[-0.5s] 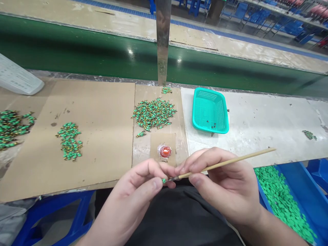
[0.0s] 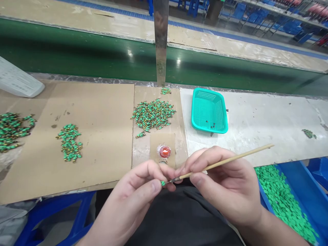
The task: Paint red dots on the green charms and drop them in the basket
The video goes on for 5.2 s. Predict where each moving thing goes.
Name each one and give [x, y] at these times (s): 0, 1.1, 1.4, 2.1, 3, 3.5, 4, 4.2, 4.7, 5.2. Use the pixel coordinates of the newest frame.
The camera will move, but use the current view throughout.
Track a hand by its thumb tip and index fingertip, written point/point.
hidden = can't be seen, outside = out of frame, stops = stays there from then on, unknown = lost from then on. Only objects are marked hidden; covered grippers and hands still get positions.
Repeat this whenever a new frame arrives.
thin wooden paintbrush: [220, 163] [228, 165] [223, 162] [223, 161] [274, 129] [209, 116] [225, 123] [224, 149] [219, 165] [218, 163]
small green charm: [163, 183] [165, 181] [164, 182] [164, 183] hidden hidden [160, 168] [172, 167] [175, 170] [173, 171]
right hand: [190, 178]/[192, 177] [183, 181]/[184, 182] [187, 177]/[190, 177] [186, 178]/[189, 178] [250, 121]/[247, 123] [200, 119]/[203, 120] [209, 121]/[204, 123] [198, 149]/[200, 151] [188, 173]/[192, 169] [189, 169]/[193, 165]

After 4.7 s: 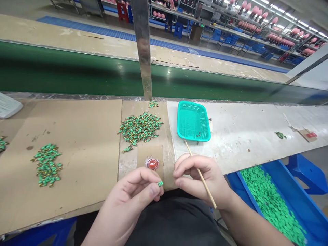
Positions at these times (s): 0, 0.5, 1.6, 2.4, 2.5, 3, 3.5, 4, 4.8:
thin wooden paintbrush: [200, 174] [200, 172] [198, 180] [190, 183] [189, 186] [175, 184] [188, 184] [186, 186] [186, 187]
small green charm: [160, 184] [159, 185] [163, 189] [164, 192] [164, 192] [162, 192] [158, 192] stops
tiny dark brown charm part: hidden hidden [171, 187] [165, 192] [165, 192] [163, 192] [160, 192] hidden hidden
left hand: [159, 182]/[155, 192] [158, 183]/[153, 193] [162, 187]/[158, 197] [165, 191]/[158, 197] [166, 192]/[159, 197] [166, 189]/[163, 196] [158, 191]/[151, 199] [157, 193]/[152, 199] [159, 194]/[155, 199]
right hand: [172, 185]/[175, 181] [173, 181]/[178, 176] [175, 187]/[181, 199] [172, 195]/[183, 216] [173, 194]/[185, 218] [167, 197]/[176, 218] [164, 194]/[161, 200] [163, 194]/[161, 203] [160, 197]/[159, 203]

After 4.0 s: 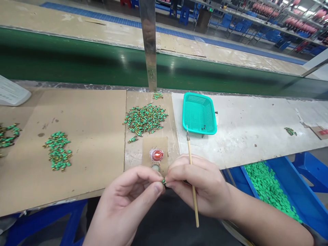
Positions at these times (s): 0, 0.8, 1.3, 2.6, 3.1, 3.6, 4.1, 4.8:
thin wooden paintbrush: [192, 176] [191, 177] [188, 173] [214, 162] [206, 143] [184, 142] [184, 143] [197, 166]
small green charm: hidden hidden hidden hidden [96, 161] [135, 171] [136, 170] [149, 192]
left hand: [163, 181]/[158, 187] [164, 182]/[160, 187] [163, 174]/[162, 181] [57, 130]/[46, 137] [94, 167]/[88, 166] [135, 173]/[134, 176] [136, 171]/[135, 178] [150, 191]/[144, 200]
right hand: [169, 182]/[167, 190] [166, 185]/[165, 191] [168, 176]/[165, 183] [194, 151]/[188, 152] [190, 144]/[188, 145] [174, 144]/[175, 148] [173, 145]/[175, 148] [179, 177]/[180, 175]

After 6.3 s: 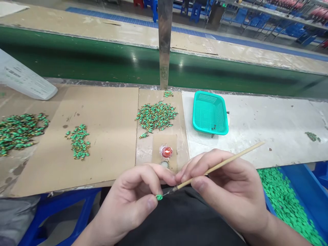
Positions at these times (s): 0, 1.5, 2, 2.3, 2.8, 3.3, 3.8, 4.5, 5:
thin wooden paintbrush: [214, 169] [268, 117] [211, 119] [213, 114] [223, 152] [214, 165] [216, 168] [215, 178] [210, 177]
small green charm: [159, 197] hidden hidden hidden [172, 176] [177, 179] [174, 180] [180, 183] [179, 182]
right hand: [190, 183]/[192, 180] [251, 105]/[235, 113] [207, 125]/[209, 123] [209, 120]/[210, 121] [196, 164]/[212, 167] [191, 169]/[186, 172] [193, 170]/[189, 174] [186, 180]/[186, 188] [189, 181]/[182, 188]

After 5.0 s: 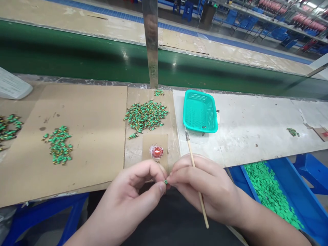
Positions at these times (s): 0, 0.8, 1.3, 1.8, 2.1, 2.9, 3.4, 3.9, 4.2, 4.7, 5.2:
thin wooden paintbrush: [196, 176] [197, 177] [191, 179] [190, 181] [191, 183] [205, 168] [221, 161] [214, 165] [213, 157] [183, 140] [182, 141]
small green charm: [166, 182] [166, 184] [165, 186] [165, 189] [166, 191] hidden hidden hidden hidden hidden hidden
left hand: [169, 176]/[163, 191] [165, 180]/[161, 194] [163, 183]/[158, 197] [163, 189]/[159, 198] [163, 189]/[159, 199] [142, 139]/[145, 145] [74, 145]/[73, 147] [71, 152]/[73, 153] [70, 148]/[67, 150] [140, 169]/[137, 169] [135, 167]/[136, 173]
right hand: [176, 181]/[168, 189] [172, 183]/[169, 191] [174, 183]/[169, 196] [173, 186]/[168, 198] [173, 189]/[170, 202] [185, 169]/[181, 174] [209, 152]/[198, 157] [194, 154]/[188, 159] [193, 149]/[184, 149] [174, 141]/[177, 145] [172, 143]/[174, 146]

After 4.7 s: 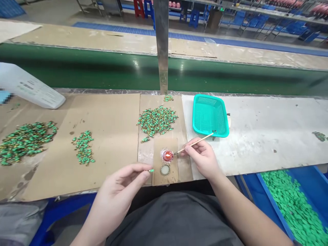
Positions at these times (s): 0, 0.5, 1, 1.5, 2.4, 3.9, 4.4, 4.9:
thin wooden paintbrush: [194, 144] [192, 145] [194, 146] [192, 147] [208, 151] [205, 165] [207, 153] [195, 149]
small green charm: [151, 171] [151, 168] [145, 168] [146, 167] [150, 168] [157, 185] [148, 177] [132, 173]
left hand: [153, 171]/[150, 170] [148, 169]/[149, 175] [147, 167]/[144, 173] [147, 167]/[146, 173] [152, 164]/[146, 176] [161, 181]/[157, 188] [150, 174]/[146, 180] [133, 168]/[130, 177]
right hand: [185, 145]/[187, 148] [182, 147]/[184, 150] [182, 150]/[183, 150] [182, 149]/[184, 150] [198, 154]/[201, 154] [189, 173]/[192, 170] [195, 154]/[198, 156] [184, 152]/[190, 154]

